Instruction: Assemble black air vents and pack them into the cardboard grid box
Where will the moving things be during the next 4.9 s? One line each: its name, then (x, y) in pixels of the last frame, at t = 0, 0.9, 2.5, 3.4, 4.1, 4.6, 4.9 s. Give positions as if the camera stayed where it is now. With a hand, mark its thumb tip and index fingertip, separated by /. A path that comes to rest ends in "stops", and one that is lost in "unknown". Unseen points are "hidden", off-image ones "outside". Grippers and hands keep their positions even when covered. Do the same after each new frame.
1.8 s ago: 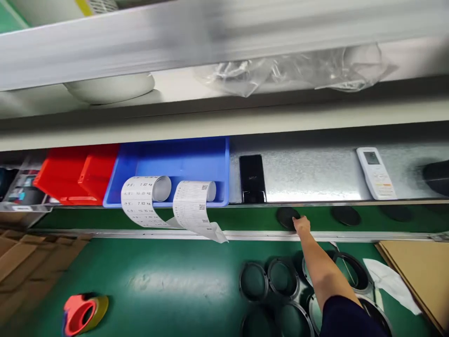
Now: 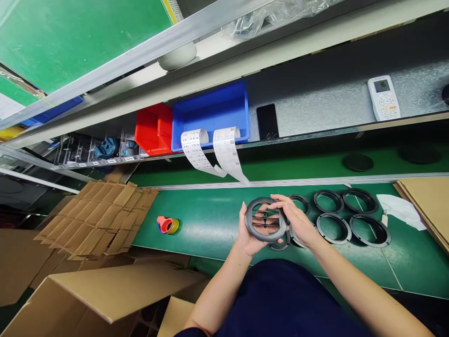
round black louvered vent cover: (266, 220) (271, 215) (260, 200) stops
round black louvered vent cover: (358, 162) (358, 162) hidden (268, 224) (275, 230) (285, 198) (283, 194)
left hand: (245, 203)/(271, 204) (250, 222)/(263, 228) (257, 214)/(259, 220) (244, 205)/(269, 209) (262, 210)/(279, 217) (252, 218)/(259, 222) (255, 221)/(255, 225)
right hand: (284, 205)/(269, 209) (267, 231)/(270, 204) unknown

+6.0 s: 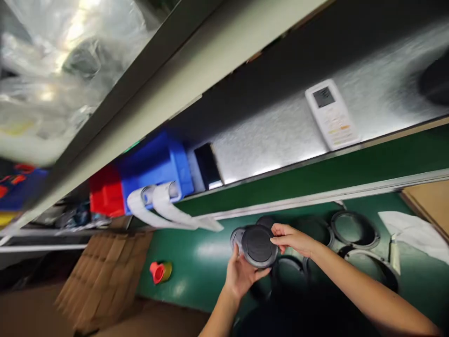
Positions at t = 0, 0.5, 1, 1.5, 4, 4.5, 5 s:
round black louvered vent cover: (259, 245) (253, 268) (257, 274) (260, 280) (263, 256) stops
round black louvered vent cover: outside outside outside outside (317, 173) (237, 298) outside
left hand: (238, 250)/(252, 249) (213, 274)/(244, 270) (206, 289)/(242, 286) (221, 292)/(249, 294) (256, 231)/(258, 227) (213, 270)/(242, 261) (201, 291)/(236, 283)
right hand: (271, 238)/(276, 237) (242, 284)/(237, 275) (248, 294)/(240, 290) outside/(236, 315) (326, 179)/(329, 180) (250, 287)/(241, 270) (239, 315)/(233, 299)

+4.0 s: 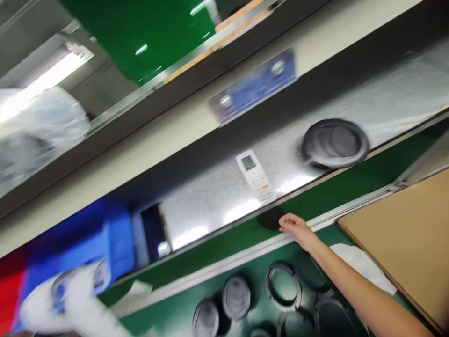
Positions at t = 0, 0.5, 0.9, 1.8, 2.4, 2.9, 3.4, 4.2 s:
round black louvered vent cover: (258, 333) (258, 333) (258, 333) (258, 333) (258, 333) (264, 303) outside outside
round black louvered vent cover: (271, 218) outside outside outside outside outside hidden outside
black plastic vent ring: (295, 326) (295, 326) (295, 326) hidden hidden hidden outside hidden
left hand: (219, 304)/(224, 293) outside outside outside outside outside unknown
right hand: (281, 221)/(285, 221) outside outside outside outside unknown

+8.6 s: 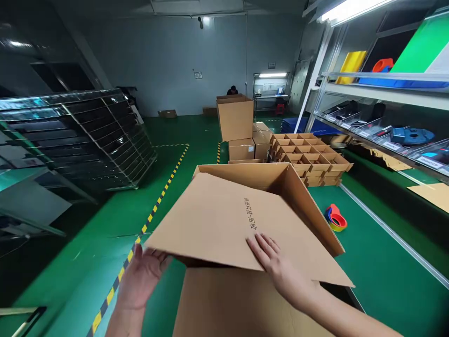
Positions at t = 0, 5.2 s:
cardboard divider grid: (307, 150) (308, 136)
right hand: (277, 267)/(248, 241) (306, 150)/(306, 155)

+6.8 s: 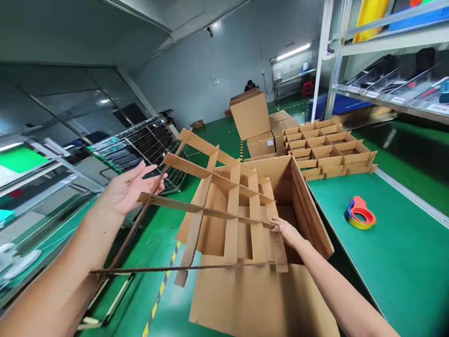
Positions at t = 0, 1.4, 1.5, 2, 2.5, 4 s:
cardboard divider grid: (210, 215) (256, 226) (255, 227) (262, 231) (263, 233) hidden
left hand: (146, 168)/(161, 168) (233, 233)/(236, 230) (237, 247)/(241, 240) (238, 261)/(234, 242) (237, 255)/(243, 238) outside
right hand: (275, 232)/(270, 231) (280, 242)/(276, 243) (272, 250)/(267, 253) (276, 259)/(276, 263) (273, 254)/(275, 259) outside

